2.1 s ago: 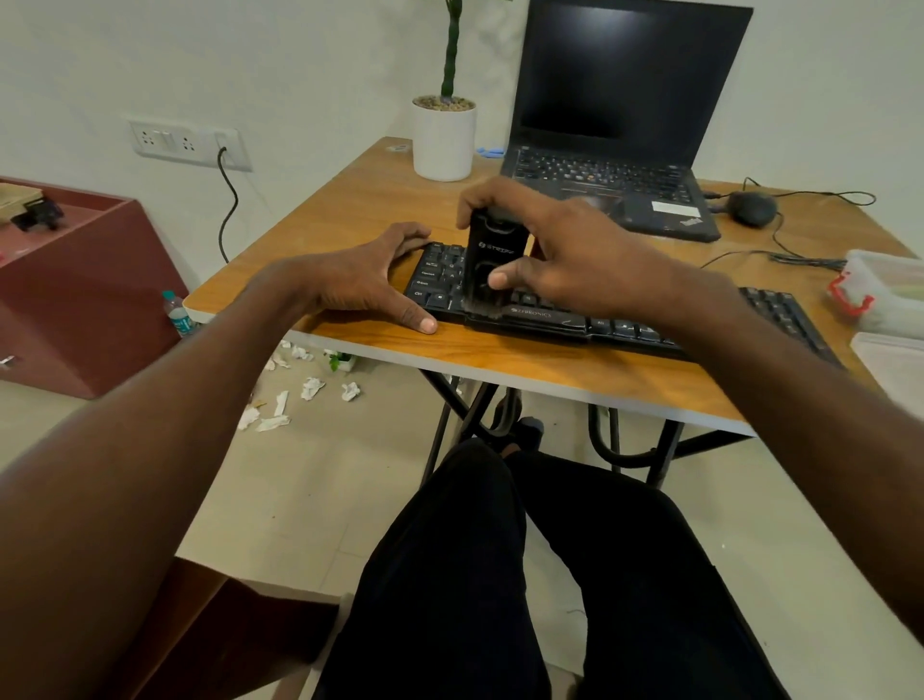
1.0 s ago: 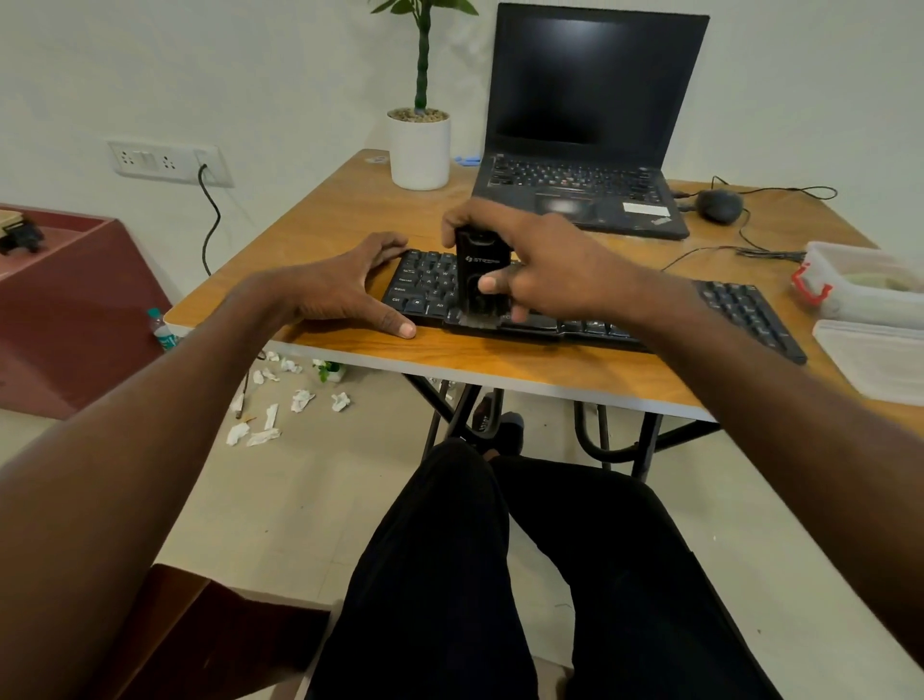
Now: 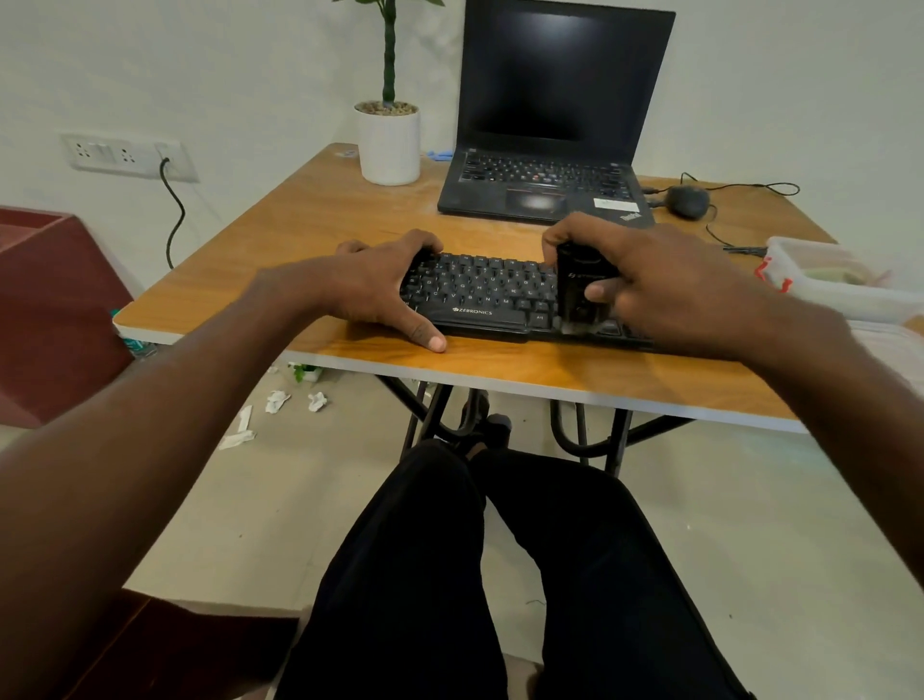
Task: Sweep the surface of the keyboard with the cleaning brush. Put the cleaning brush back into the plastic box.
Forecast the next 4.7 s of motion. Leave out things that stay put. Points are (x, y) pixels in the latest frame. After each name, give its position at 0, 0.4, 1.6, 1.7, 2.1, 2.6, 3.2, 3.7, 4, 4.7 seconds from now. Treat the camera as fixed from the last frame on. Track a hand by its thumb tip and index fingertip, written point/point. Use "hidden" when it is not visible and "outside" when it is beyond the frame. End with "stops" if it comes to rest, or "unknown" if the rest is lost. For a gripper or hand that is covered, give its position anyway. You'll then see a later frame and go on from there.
black cleaning brush: (582, 286) (553, 300) (621, 291) (652, 294) (682, 293) (759, 285) (748, 268) (792, 249) (836, 257) (846, 258)
left hand: (444, 341)/(444, 253) (445, 339)/(442, 258) (447, 339)/(442, 260) (446, 339)/(442, 259) (446, 339)/(443, 259) (448, 338)/(445, 258) (562, 288)/(539, 224) (723, 237)/(711, 252) (762, 257)/(748, 253) (808, 287)/(788, 231)
right hand: (582, 289)/(541, 254) (558, 300)/(511, 266) (637, 298)/(592, 263) (665, 290)/(610, 259) (698, 290)/(658, 252) (757, 290)/(738, 250) (746, 270)/(772, 222) (823, 241)/(866, 210) (845, 249)/(908, 219) (846, 242)/(878, 228)

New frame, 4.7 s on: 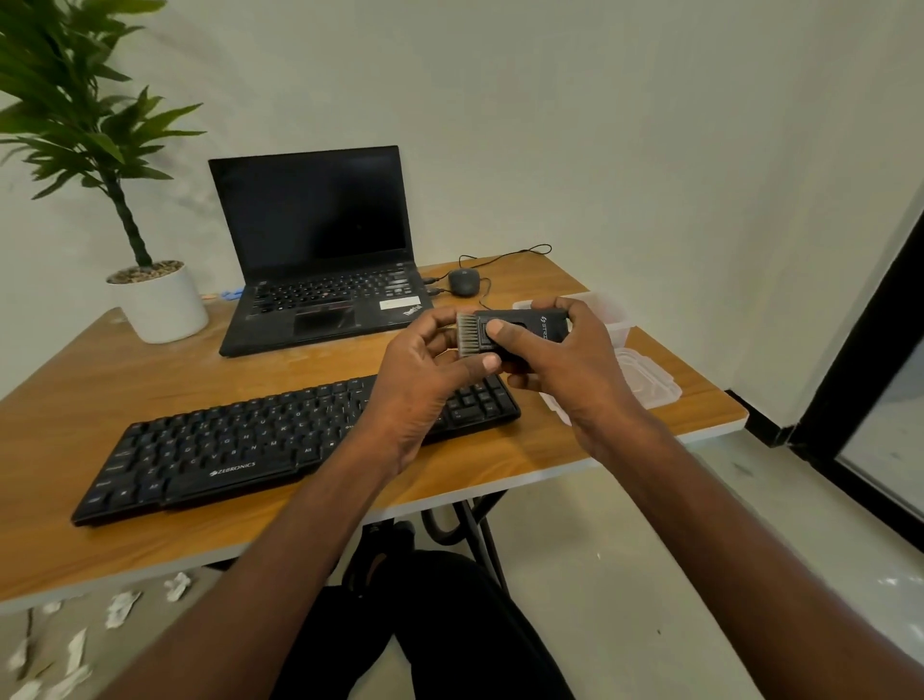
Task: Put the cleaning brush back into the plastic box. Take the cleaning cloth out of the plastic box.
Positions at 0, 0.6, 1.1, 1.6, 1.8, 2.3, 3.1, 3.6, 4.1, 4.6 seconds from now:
black cleaning brush: (517, 331) (544, 341) (607, 374) stops
beige cleaning cloth: (572, 326) (572, 326) (572, 326) (572, 326) (564, 332) (503, 351) (345, 400) (280, 499) (294, 499) (298, 512)
left hand: (496, 364)/(475, 318) (526, 361)/(504, 333) (576, 387)/(575, 362) (539, 346)/(546, 317) (532, 351)/(542, 316) (535, 357)/(543, 327) (332, 379)/(354, 389) (265, 464)/(295, 434) (269, 479)/(285, 432) (254, 460)/(277, 451)
right hand: (501, 324)/(534, 300) (561, 334)/(571, 300) (641, 370)/(635, 349) (606, 306)/(578, 301) (568, 316)/(557, 318) (549, 320)/(561, 322) (353, 354)/(356, 369) (323, 448)/(318, 436) (322, 464)/(322, 422) (317, 462)/(306, 438)

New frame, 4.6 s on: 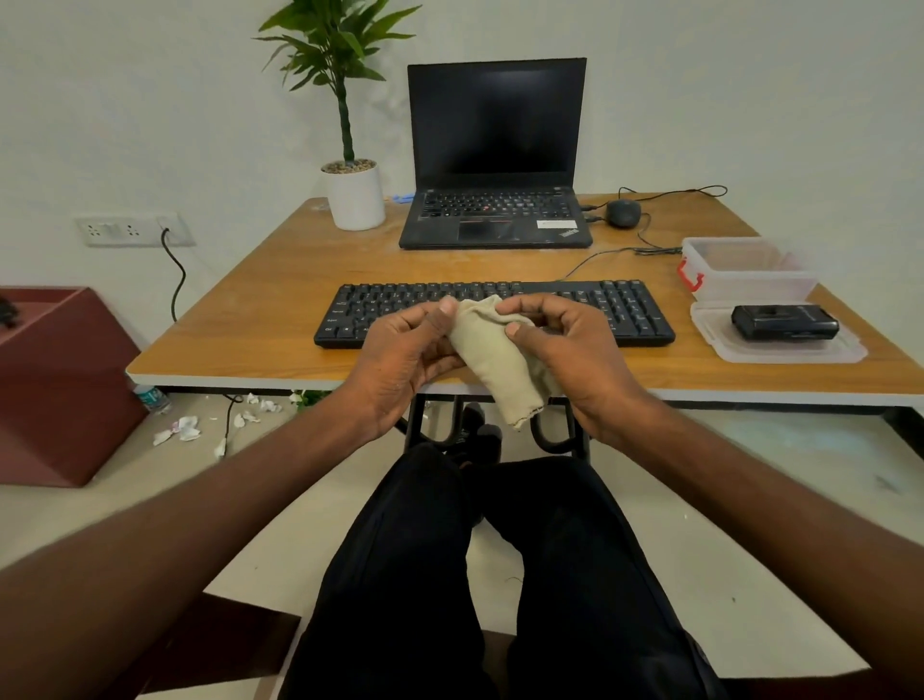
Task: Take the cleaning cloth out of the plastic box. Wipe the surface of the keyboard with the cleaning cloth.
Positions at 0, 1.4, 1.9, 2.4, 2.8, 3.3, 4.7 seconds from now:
beige cleaning cloth: (498, 357) (341, 273) (349, 277) (322, 288) (373, 283) (338, 277) (382, 274)
left hand: (458, 317)/(467, 318) (363, 341)/(330, 263) (366, 340)/(335, 270) (365, 337)/(335, 274) stops
right hand: (507, 329)/(501, 307) (349, 278)/(338, 271) (361, 284)/(358, 277) (332, 295)/(329, 289) (345, 279)/(351, 267) (347, 283)/(342, 276) (384, 274)/(384, 267)

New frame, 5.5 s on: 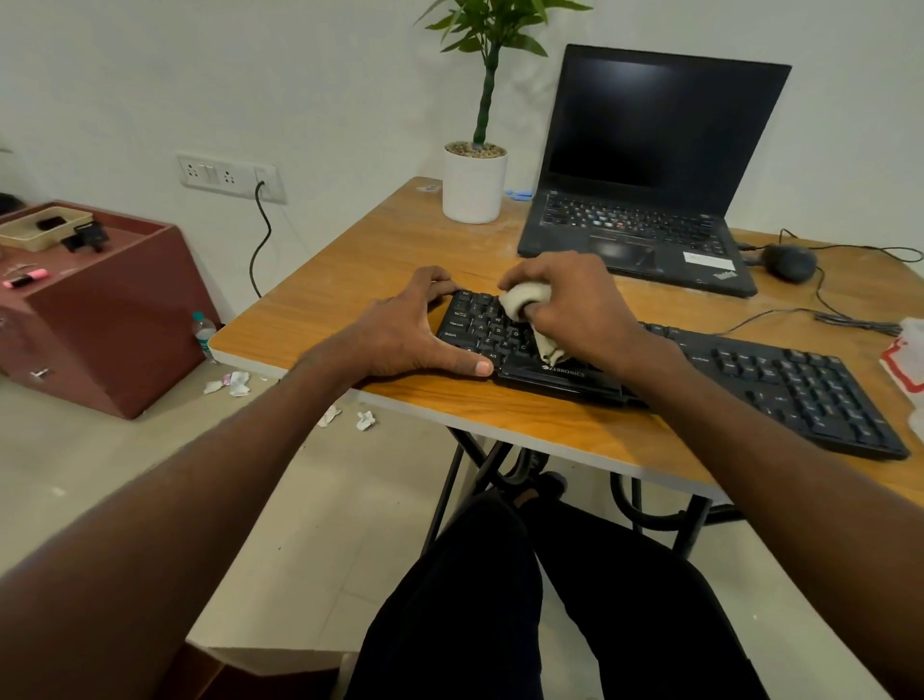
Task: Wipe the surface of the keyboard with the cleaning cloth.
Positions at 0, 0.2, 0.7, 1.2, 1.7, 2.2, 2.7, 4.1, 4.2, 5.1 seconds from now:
beige cleaning cloth: (530, 310) (485, 306) (573, 315) (560, 292) (537, 314) (584, 320) (584, 301) (599, 317) (570, 309) (625, 308)
left hand: (492, 366)/(456, 279) (492, 369)/(456, 276) (492, 369)/(458, 276) (526, 372)/(486, 274) (530, 369)/(489, 279) (528, 369)/(487, 278) (532, 368)/(490, 279) (547, 351)/(502, 271) (560, 337)/(516, 268) (518, 310)/(515, 278)
right hand: (528, 311)/(500, 286) (480, 307)/(461, 289) (548, 309)/(549, 293) (556, 286)/(549, 276) (554, 321)/(531, 308) (591, 326)/(577, 314) (591, 301)/(577, 288) (577, 312)/(569, 306) (547, 312)/(538, 304) (633, 305)/(618, 297)

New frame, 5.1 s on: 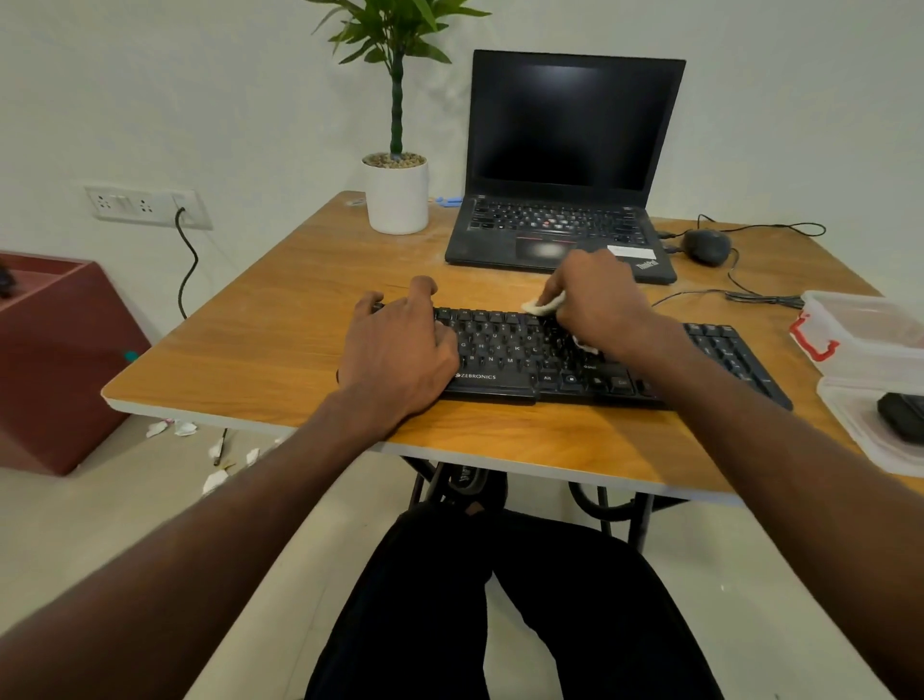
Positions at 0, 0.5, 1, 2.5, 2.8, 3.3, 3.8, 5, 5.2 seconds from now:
beige cleaning cloth: (549, 307) (562, 318) (519, 306) (572, 309) (575, 315) (572, 330) (587, 331) (663, 325) (609, 321)
left hand: (438, 321)/(435, 289) (443, 320)/(435, 297) (443, 320)/(435, 311) (448, 320)/(438, 317) (448, 320)/(438, 314) (448, 321)/(439, 316) (450, 319)/(437, 317) (544, 344)/(512, 328) (540, 344)/(510, 330)
right hand: (556, 304)/(541, 297) (576, 320)/(559, 306) (513, 311)/(495, 296) (569, 317)/(558, 305) (560, 314)/(544, 311) (547, 318)/(552, 309) (565, 329)/(562, 310) (657, 321)/(646, 302) (636, 328)/(614, 307)

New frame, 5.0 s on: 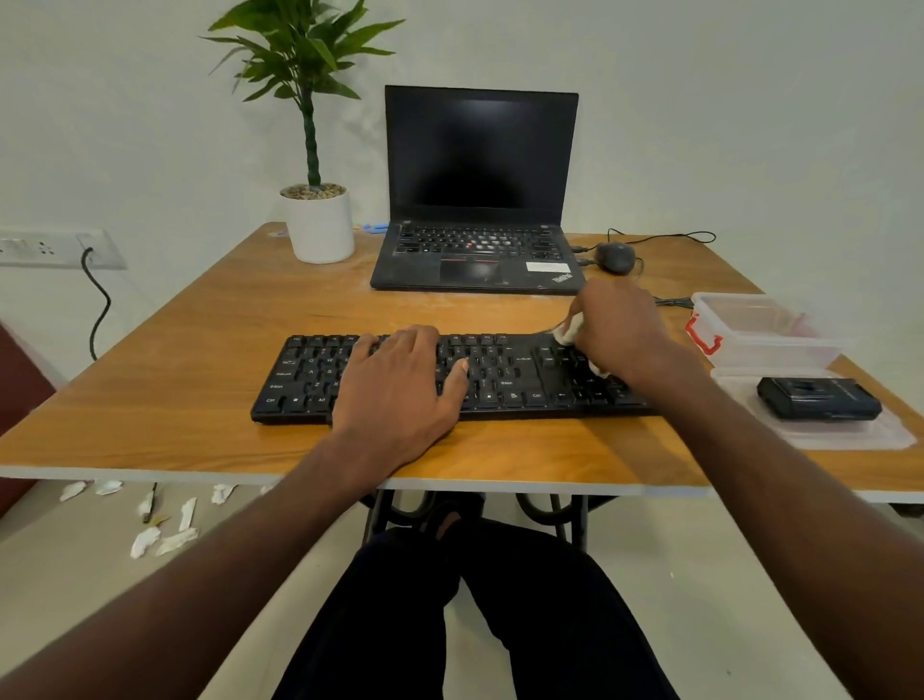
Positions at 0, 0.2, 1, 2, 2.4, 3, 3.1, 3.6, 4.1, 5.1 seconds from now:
beige cleaning cloth: (573, 333) (525, 333) (549, 336) (600, 327) (634, 319) (625, 323) (642, 319) (593, 339) (595, 339) (643, 366)
left hand: (462, 361)/(434, 348) (459, 362)/(433, 349) (458, 359)/(442, 347) (484, 354)/(474, 343) (485, 353)/(474, 345) (563, 377)/(544, 348) (562, 378)/(543, 348) (559, 378)/(538, 352) stops
right hand: (567, 330)/(557, 313) (549, 337)/(529, 319) (555, 338)/(533, 326) (587, 339)/(569, 326) (643, 322)/(627, 324) (642, 326)/(639, 316) (654, 323)/(658, 313) (609, 349)/(585, 330) (608, 349)/(586, 331) (643, 340)/(635, 345)

